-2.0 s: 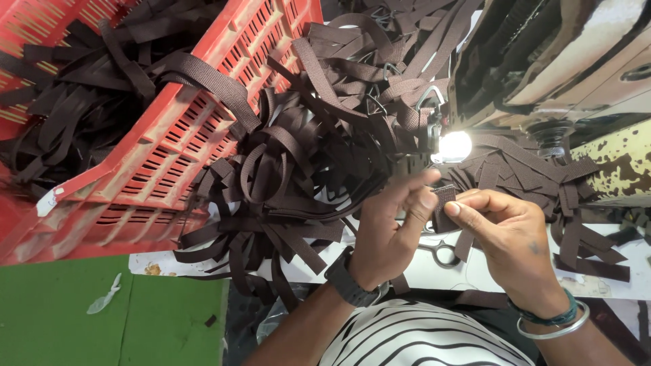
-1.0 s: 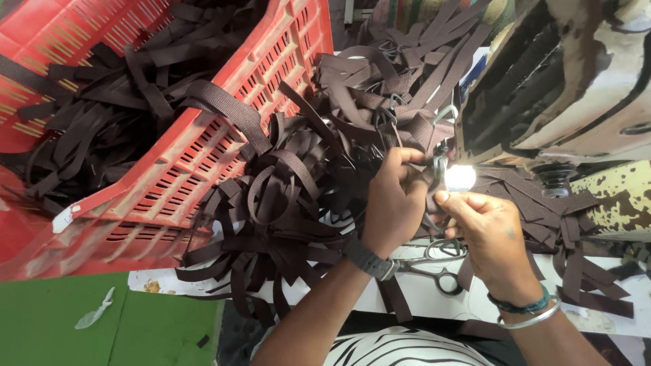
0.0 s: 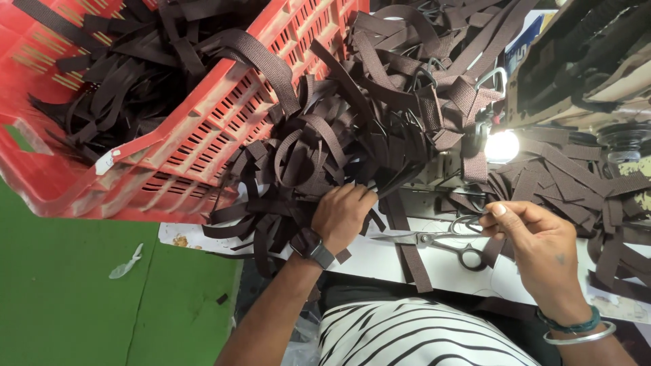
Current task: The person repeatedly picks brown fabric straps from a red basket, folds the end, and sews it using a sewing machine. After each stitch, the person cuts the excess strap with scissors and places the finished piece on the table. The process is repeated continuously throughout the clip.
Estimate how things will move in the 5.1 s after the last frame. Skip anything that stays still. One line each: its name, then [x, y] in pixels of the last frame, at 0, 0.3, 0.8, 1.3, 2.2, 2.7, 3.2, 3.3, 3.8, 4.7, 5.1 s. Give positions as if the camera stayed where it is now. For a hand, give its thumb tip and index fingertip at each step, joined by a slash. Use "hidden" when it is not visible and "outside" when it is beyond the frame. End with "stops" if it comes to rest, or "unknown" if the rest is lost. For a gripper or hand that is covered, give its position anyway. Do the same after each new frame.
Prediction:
short brown webbing strip: [475, 168] [475, 168] [475, 168] [475, 170] [474, 169] [469, 166] [468, 162] [470, 157] [471, 140] [479, 137] [475, 136]
triangular metal ring: [469, 198] [469, 198] [469, 198] [473, 195] [474, 195] [474, 191] [470, 180] [474, 174] [473, 156] [502, 136] [504, 136]
long brown webbing strap: [351, 219] [351, 215] [493, 238] [528, 197] [511, 194] [504, 181] [495, 176] [498, 170] [504, 154] [450, 114] [444, 96]
left hand: [365, 201]/[370, 199] [366, 202]/[372, 194] [445, 259]/[442, 249] [475, 177]/[470, 173] [474, 176]/[471, 185] [469, 170]/[472, 161] [461, 156]/[463, 142] [461, 150]/[465, 134] [464, 129]/[466, 116] [461, 156]/[466, 121] [458, 147]/[452, 107]
right hand: [500, 212]/[490, 210] [493, 214]/[485, 212] [497, 231]/[481, 200] [538, 193]/[519, 178] [501, 171]/[496, 164] [510, 192]/[514, 193] [464, 190]/[448, 204] [467, 183]/[451, 196] [467, 161]/[453, 172] [500, 157]/[503, 143] [503, 148]/[508, 158]

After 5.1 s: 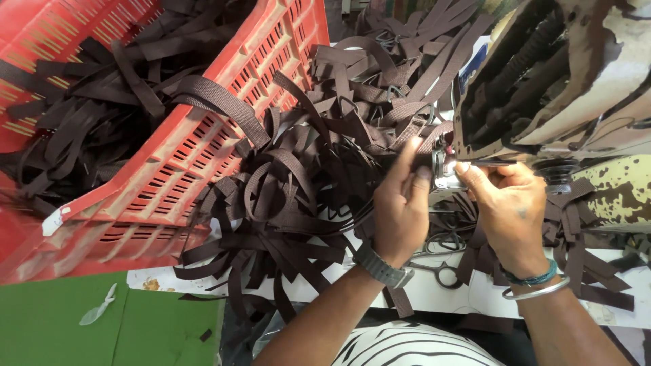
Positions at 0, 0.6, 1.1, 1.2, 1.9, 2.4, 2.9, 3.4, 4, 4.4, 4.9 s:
short brown webbing strip: [435, 166] [436, 192] [434, 192] [433, 193] [438, 173] [417, 152] stops
triangular metal ring: [460, 167] hidden hidden hidden [428, 127] [415, 129] stops
long brown webbing strap: [405, 124] [340, 106] [339, 111] [337, 112] [333, 121] [327, 132] [308, 106] stops
short brown webbing strip: hidden hidden hidden hidden hidden hidden [500, 235] [397, 236] [415, 229] [428, 236] [441, 251]
triangular metal ring: hidden hidden hidden hidden hidden hidden hidden hidden [448, 230] [452, 231] [446, 258]
left hand: [422, 174]/[412, 136] [427, 222]/[426, 186] [426, 208]/[424, 186] [430, 211]/[426, 189] [433, 200]/[425, 162] [381, 218]/[366, 197] [387, 191]/[377, 164] [400, 234]/[407, 227] [405, 248]/[409, 218] [411, 250]/[422, 228] [420, 257]/[432, 243]
right hand: [465, 171]/[471, 180] [440, 212]/[430, 213] [440, 199]/[426, 211] [441, 200]/[427, 213] [470, 189]/[458, 196] [544, 196]/[548, 187] [507, 229]/[509, 216] [454, 234]/[454, 228] [457, 243]/[458, 235] [475, 232]/[464, 219] [451, 250]/[438, 243]

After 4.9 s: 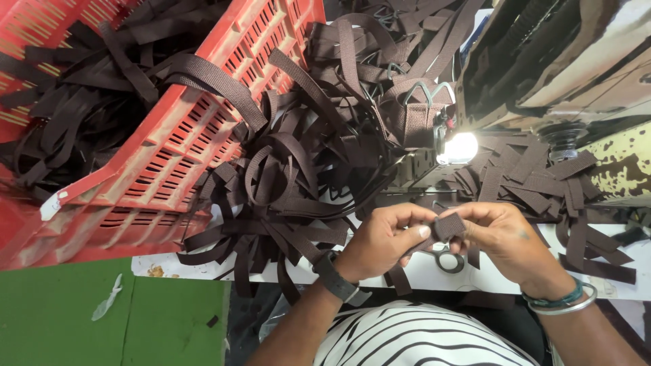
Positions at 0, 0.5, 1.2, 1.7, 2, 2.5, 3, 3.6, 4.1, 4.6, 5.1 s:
short brown webbing strip: [446, 227] [444, 218] [444, 209] [444, 206] [444, 185] [441, 163] stops
triangular metal ring: [451, 234] [454, 217] [447, 232] [445, 232] [449, 222] [442, 196] [441, 197] [434, 195] [438, 195] [442, 194] [443, 193]
long brown webbing strap: hidden hidden hidden hidden hidden hidden hidden hidden [423, 246] [522, 174] [487, 181]
left hand: [425, 232]/[437, 218] [432, 227]/[429, 209] [430, 202]/[428, 170] [437, 200]/[441, 187] [433, 180]/[428, 157] [430, 157]/[423, 136] [379, 200]/[379, 195] [360, 209]/[363, 207] [459, 219]/[464, 212] [438, 180]/[427, 165] [438, 178]/[437, 177]
right hand: [455, 226]/[442, 220] [469, 224]/[463, 217] [460, 213]/[454, 210] [454, 212]/[448, 203] [450, 200]/[442, 211] [446, 176]/[438, 187] [475, 186]/[457, 187] [448, 212]/[439, 210] [489, 217]/[449, 209] [531, 176]/[524, 162] [491, 171]/[484, 157]

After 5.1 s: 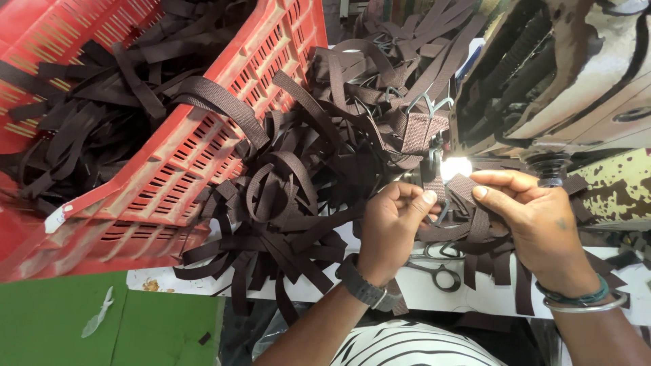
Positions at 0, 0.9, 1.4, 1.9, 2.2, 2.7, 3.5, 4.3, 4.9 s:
short brown webbing strip: [433, 189] [434, 191] [428, 192] [429, 190] [430, 177] [428, 165] stops
triangular metal ring: [436, 213] [435, 215] [432, 212] [431, 208] [434, 194] [434, 181] [433, 180] [452, 163] [451, 164]
long brown webbing strap: [478, 203] [468, 209] [460, 199] [454, 198] [459, 185] [463, 174] [462, 173] [409, 138] [392, 139]
left hand: [430, 199]/[430, 199] [431, 191]/[422, 205] [427, 191]/[428, 183] [419, 186]/[419, 173] [415, 174]/[421, 154] [416, 154]/[416, 141] [421, 151]/[428, 140] [417, 179]/[420, 146] [408, 173]/[407, 135]
right hand: [481, 194]/[475, 180] [457, 193]/[450, 181] [471, 203]/[481, 193] [427, 217]/[417, 232] [434, 204]/[424, 219] [433, 188]/[427, 200] [429, 184]/[423, 197] [456, 170]/[457, 173] [458, 169]/[466, 179]

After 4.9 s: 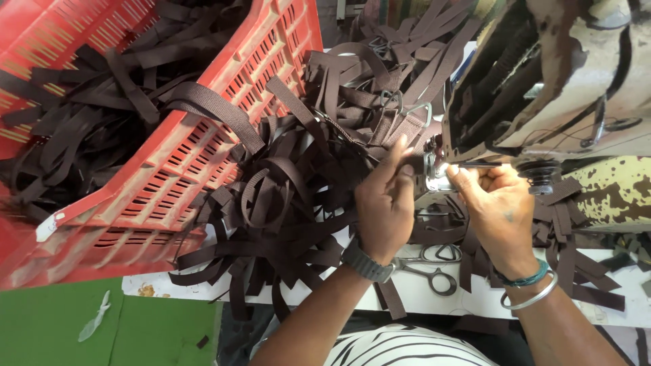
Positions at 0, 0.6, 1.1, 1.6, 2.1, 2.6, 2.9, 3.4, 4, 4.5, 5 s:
short brown webbing strip: [427, 168] [429, 193] [412, 155] [411, 155] stops
triangular metal ring: [451, 168] [437, 145] [425, 126] [430, 130] [428, 125] stops
long brown webbing strap: [392, 142] [315, 137] [311, 131] [300, 150] [290, 153] stops
short brown webbing strip: hidden hidden hidden hidden [436, 229] [421, 218] [418, 218] [416, 219] [416, 218] [433, 227] [446, 232]
triangular metal ring: hidden hidden hidden hidden hidden hidden hidden hidden [439, 212] [447, 221] [449, 221]
left hand: [407, 177]/[406, 138] [431, 228]/[421, 187] [408, 214]/[406, 201] [408, 194]/[402, 179] [434, 236]/[444, 232] [409, 230]/[416, 218] [407, 231]/[414, 219] [403, 230]/[411, 217] [402, 230]/[410, 215] [409, 237]/[426, 221] [422, 232]/[431, 216]
right hand: [458, 173]/[465, 183] [439, 204]/[430, 209] [509, 186]/[508, 185] [534, 197]/[538, 189] [461, 246]/[459, 248] [445, 237]/[439, 225] [442, 247]/[442, 229] [447, 236]/[443, 230] [449, 232]/[442, 227] [458, 219]/[445, 210] [452, 238]/[439, 223]

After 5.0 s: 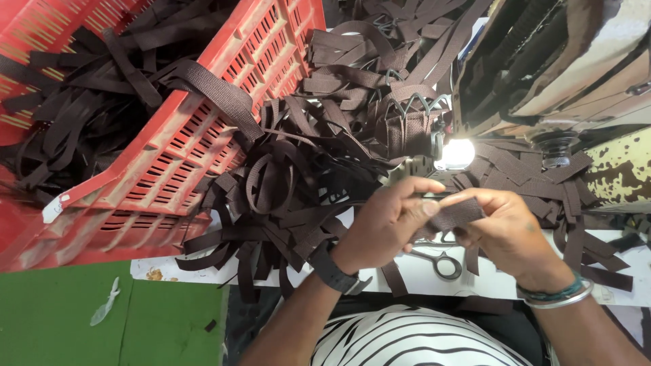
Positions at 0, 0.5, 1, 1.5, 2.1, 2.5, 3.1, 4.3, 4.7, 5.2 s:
short brown webbing strip: [456, 213] [447, 210] [435, 203] [440, 203] [443, 196] [443, 168] [437, 173] hidden [444, 173] [436, 173]
triangular metal ring: [459, 203] [461, 203] [438, 229] [446, 233] [441, 226] [444, 202] [442, 197] hidden [445, 200] [438, 198]
long brown webbing strap: hidden hidden hidden hidden hidden hidden hidden [443, 232] [503, 191] [478, 186]
left hand: [433, 213]/[441, 196] [434, 211]/[428, 185] [434, 192]/[431, 165] [423, 188]/[420, 157] [437, 191]/[440, 180] [432, 164]/[425, 145] [358, 192]/[359, 199] [431, 207]/[444, 172] [444, 189]/[433, 169] [436, 182]/[438, 184]
right hand: [461, 220]/[448, 205] [472, 211]/[466, 199] [454, 239]/[444, 226] [454, 213]/[452, 209] [448, 209]/[441, 211] [447, 182]/[439, 193] [481, 185]/[464, 188] [446, 238]/[434, 204] [516, 186]/[500, 176] [482, 175]/[476, 167]

